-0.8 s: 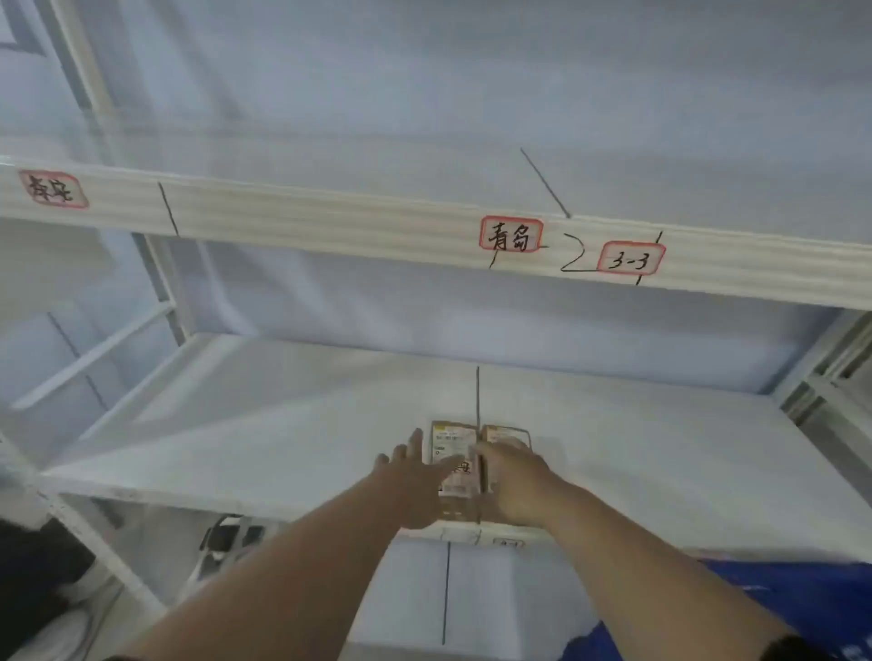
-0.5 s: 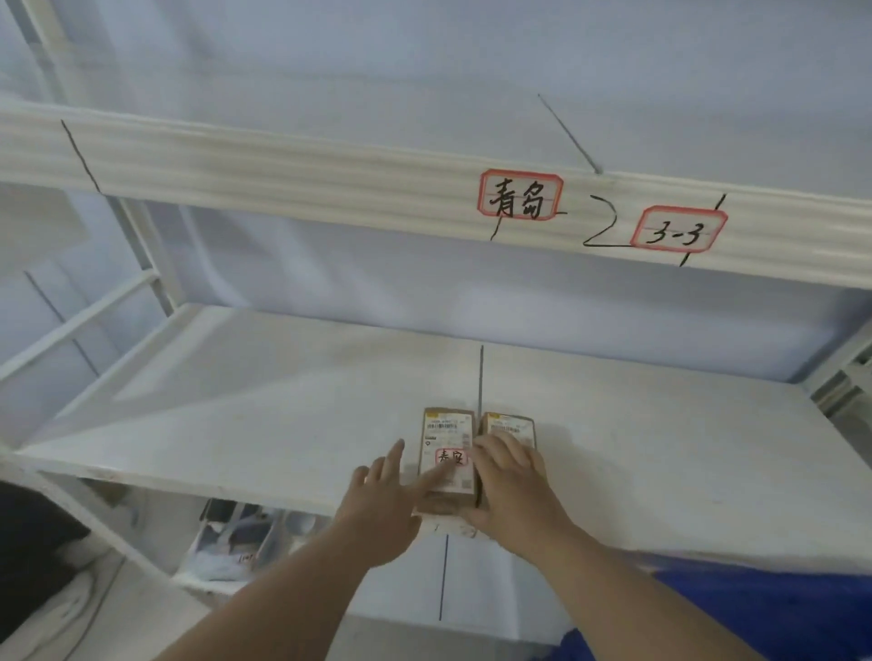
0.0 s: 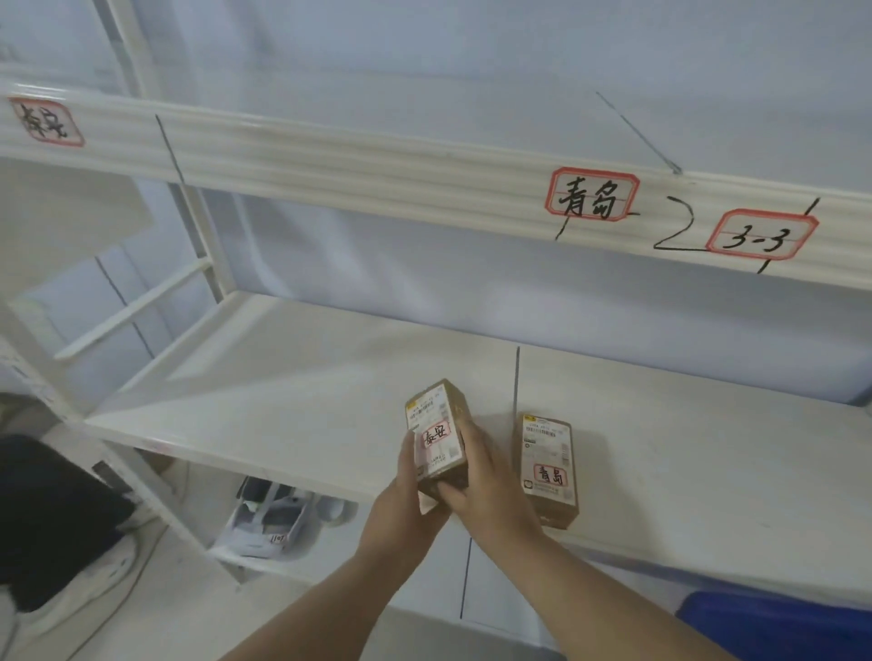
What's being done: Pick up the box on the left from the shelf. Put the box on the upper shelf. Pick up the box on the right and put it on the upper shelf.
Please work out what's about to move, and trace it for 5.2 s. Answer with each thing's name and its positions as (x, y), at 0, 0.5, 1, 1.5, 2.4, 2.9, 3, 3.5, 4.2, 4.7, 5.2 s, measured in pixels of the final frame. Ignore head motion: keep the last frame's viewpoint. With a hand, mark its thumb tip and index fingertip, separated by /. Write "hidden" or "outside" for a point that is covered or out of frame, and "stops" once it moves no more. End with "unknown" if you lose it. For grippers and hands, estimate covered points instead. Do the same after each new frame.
small cardboard box labeled 泰安: (437, 435) (285, 412) outside (70, 13) hidden hidden hidden (111, 43) stops
small cardboard box labeled 青岛: (546, 467) (546, 467) (546, 467) (546, 467) (546, 467) (543, 463) (543, 461) (515, 468) (488, 455) outside (602, 67)
left hand: (454, 495)/(416, 428) (291, 484)/(231, 413) outside (20, 80)/outside (535, 523)/(526, 456) (523, 504)/(532, 472) (520, 502)/(529, 469) (484, 528)/(493, 473) (444, 575)/(430, 477) (608, 108)/outside (550, 128)/(560, 80)
right hand: (436, 484)/(455, 415) (293, 479)/(284, 423) outside (22, 49)/outside (602, 536)/(602, 491) (537, 499)/(544, 479) (535, 502)/(547, 481) (512, 534)/(527, 490) (458, 567)/(520, 500) (656, 112)/outside (613, 115)/(651, 112)

